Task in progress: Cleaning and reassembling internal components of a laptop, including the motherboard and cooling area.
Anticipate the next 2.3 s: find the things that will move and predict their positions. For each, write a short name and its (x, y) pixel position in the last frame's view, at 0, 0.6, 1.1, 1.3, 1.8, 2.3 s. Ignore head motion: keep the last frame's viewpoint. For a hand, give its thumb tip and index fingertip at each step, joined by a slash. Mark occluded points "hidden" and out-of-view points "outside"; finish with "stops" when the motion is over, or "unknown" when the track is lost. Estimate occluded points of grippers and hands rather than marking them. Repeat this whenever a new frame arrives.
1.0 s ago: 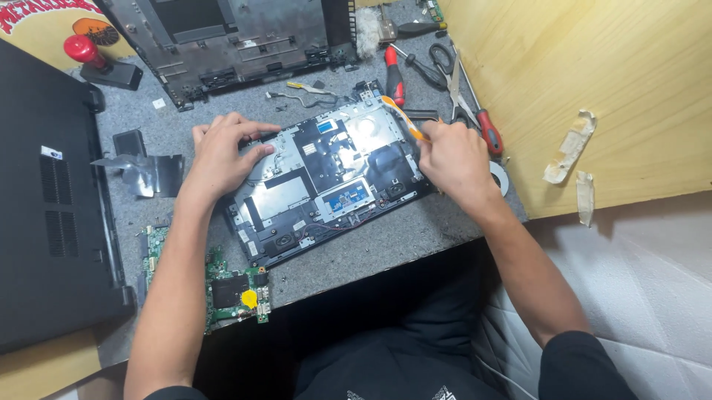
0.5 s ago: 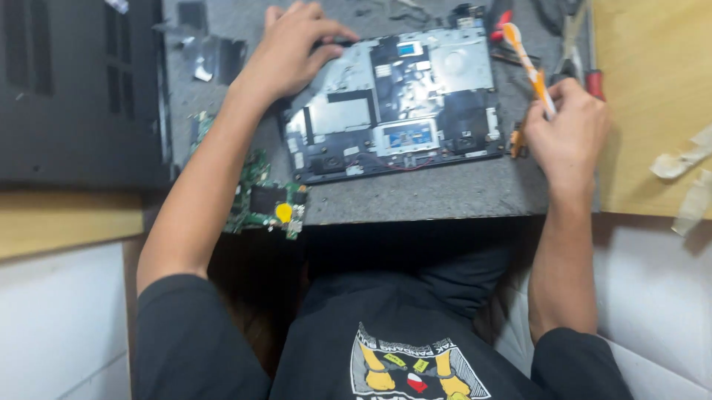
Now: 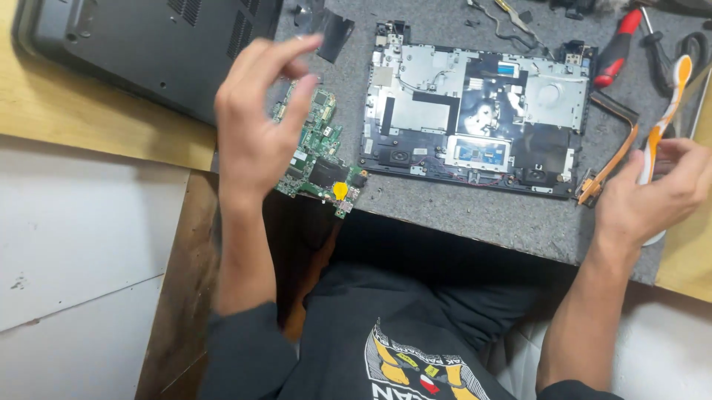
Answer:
orange and white toothbrush: (659, 129) (684, 136) stops
green laptop motherboard with yellow coin battery: (309, 150) (313, 155) (282, 158) (334, 107) (508, 110) (500, 119)
left hand: (309, 75)/(319, 41) (284, 170)/(236, 143) (255, 161)/(231, 113) (309, 109)/(299, 37) (494, 125)/(484, 31) (464, 158)/(479, 110)
right hand: (638, 158)/(664, 155) (371, 212)/(379, 165) (411, 223)/(431, 170) (545, 180)/(560, 144) (583, 149)/(600, 114) (554, 163)/(587, 117)

